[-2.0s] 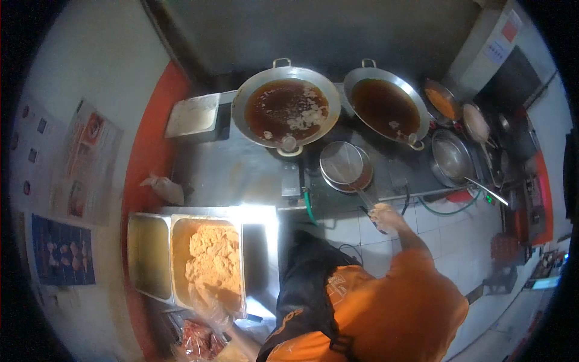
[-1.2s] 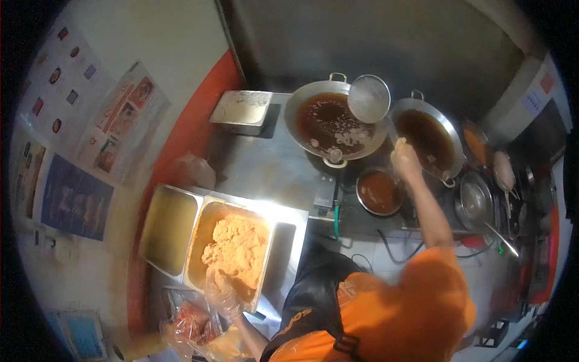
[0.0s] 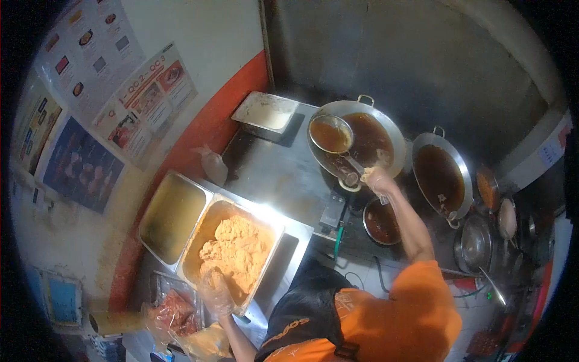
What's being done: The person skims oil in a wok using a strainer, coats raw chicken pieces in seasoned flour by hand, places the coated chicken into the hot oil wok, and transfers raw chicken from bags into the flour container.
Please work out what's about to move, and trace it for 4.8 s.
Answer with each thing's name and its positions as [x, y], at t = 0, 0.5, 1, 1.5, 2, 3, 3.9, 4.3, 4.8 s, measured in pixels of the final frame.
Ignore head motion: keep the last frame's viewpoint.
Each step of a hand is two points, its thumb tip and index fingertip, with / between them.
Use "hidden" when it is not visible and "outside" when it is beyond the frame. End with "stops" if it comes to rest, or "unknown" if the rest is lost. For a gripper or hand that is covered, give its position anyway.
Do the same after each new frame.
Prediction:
round mesh strainer with long handle: [331, 134] [327, 130] [352, 143] [413, 185] [407, 199] [406, 216] [387, 216] stops
right hand: [362, 177]/[364, 179] [365, 180]/[363, 183] [383, 205]/[380, 205] [419, 267]/[420, 265] [419, 279]/[414, 287] [401, 283]/[401, 284] [318, 232]/[315, 234] [318, 225]/[323, 233] [288, 232]/[293, 233]

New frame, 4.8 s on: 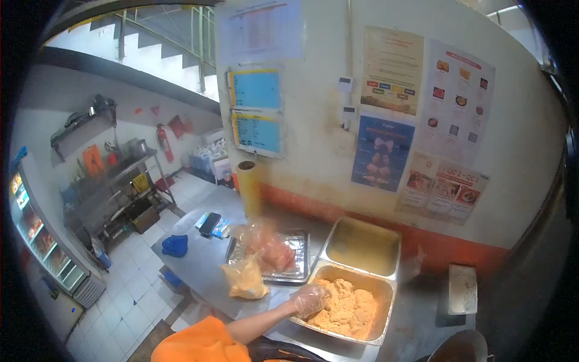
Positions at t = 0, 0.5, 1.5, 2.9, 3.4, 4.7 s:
left hand: [327, 300]/[329, 296] [324, 300]/[330, 297] [330, 297]/[335, 293] [334, 285]/[334, 281] [330, 297]/[331, 299] [334, 290]/[339, 299]
right hand: [360, 348]/[358, 352] outside [355, 308]/[360, 300] [359, 300]/[362, 289] [362, 292]/[369, 292] [343, 297]/[346, 293]

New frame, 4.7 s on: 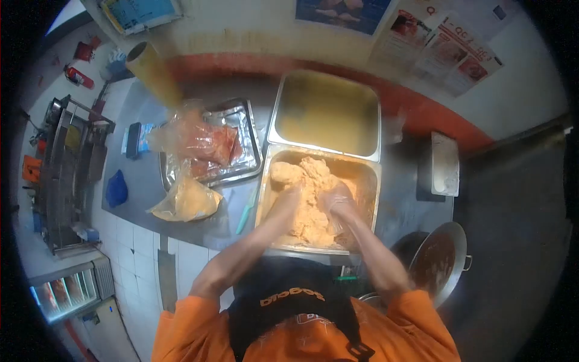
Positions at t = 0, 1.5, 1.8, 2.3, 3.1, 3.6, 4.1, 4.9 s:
left hand: [299, 183]/[308, 190] [296, 193]/[303, 191] [290, 194]/[297, 195] [290, 189]/[303, 193] [303, 186]/[308, 192] [282, 202]/[286, 188] [265, 209]/[265, 191] [266, 205]/[263, 189]
right hand: [314, 198]/[316, 186] [324, 213]/[326, 213] [333, 206]/[340, 198] [319, 213]/[322, 207] [323, 218]/[333, 210] [379, 195]/[378, 189] [314, 213]/[327, 196] [303, 200]/[313, 185]

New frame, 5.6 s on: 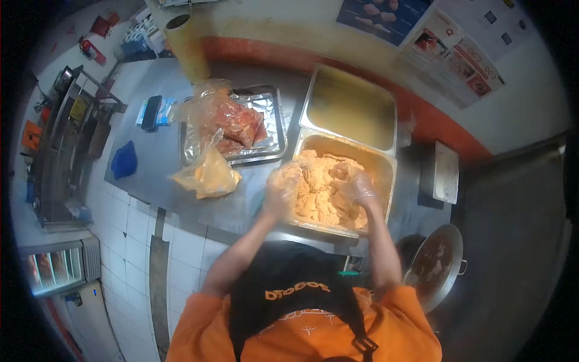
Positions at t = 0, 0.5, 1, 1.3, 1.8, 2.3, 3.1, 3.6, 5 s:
handful of flour-coated chicken: [342, 175] [307, 168] [439, 217] [449, 252] [439, 265] hidden hidden hidden hidden
handful of flour-coated chicken: hidden hidden hidden hidden hidden [367, 189] [352, 177] [355, 178] [436, 261]
right hand: [338, 177]/[337, 174] [306, 165]/[315, 163] [436, 221]/[438, 209] [452, 249]/[453, 246] [445, 262]/[446, 262] [381, 184]/[379, 178] [359, 171]/[358, 172] [360, 170]/[358, 167] [439, 259]/[440, 261]

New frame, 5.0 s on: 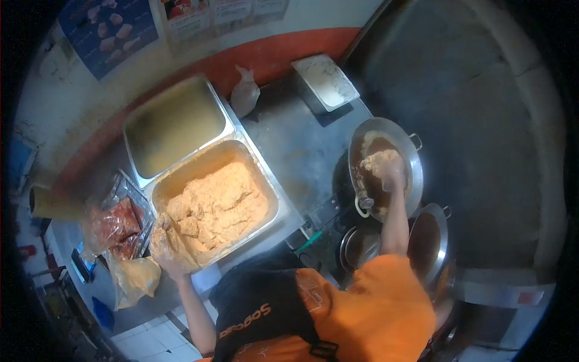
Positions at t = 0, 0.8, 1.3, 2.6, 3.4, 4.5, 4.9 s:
handful of flour-coated chicken: hidden hidden [231, 197] [190, 202] [326, 140] hidden hidden
left hand: [165, 235]/[163, 225] [168, 234]/[149, 221] [170, 235]/[160, 221] [166, 235]/[166, 225] [167, 232]/[165, 222] [168, 234]/[159, 222] [171, 242]/[154, 225]
right hand: [380, 160]/[384, 160] [238, 188]/[234, 182] [238, 202]/[233, 189] [193, 201]/[193, 196] [331, 131]/[332, 121] [299, 112]/[298, 107] [204, 194]/[206, 177]

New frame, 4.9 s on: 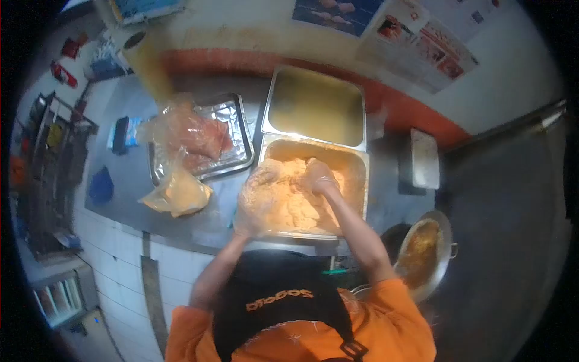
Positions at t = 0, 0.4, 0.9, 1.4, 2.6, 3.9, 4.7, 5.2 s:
handful of flour-coated chicken: [309, 174] [314, 178] [301, 174] [310, 168] [439, 255] hidden hidden hidden
handful of flour-coated chicken: hidden hidden hidden hidden [302, 175] [298, 170] [307, 168] [439, 225]
left hand: [274, 194]/[265, 169] [274, 195]/[272, 175] [270, 192]/[271, 177] [269, 191]/[269, 177] [267, 187]/[266, 174] [201, 207]/[200, 189] [192, 213]/[189, 197] [239, 206]/[236, 190]
right hand: [302, 178]/[312, 165] [307, 180]/[313, 176] [295, 179]/[303, 161] [309, 173]/[313, 164] [444, 249]/[445, 246] [299, 179]/[299, 172] [303, 173]/[305, 162] [441, 220]/[444, 213]

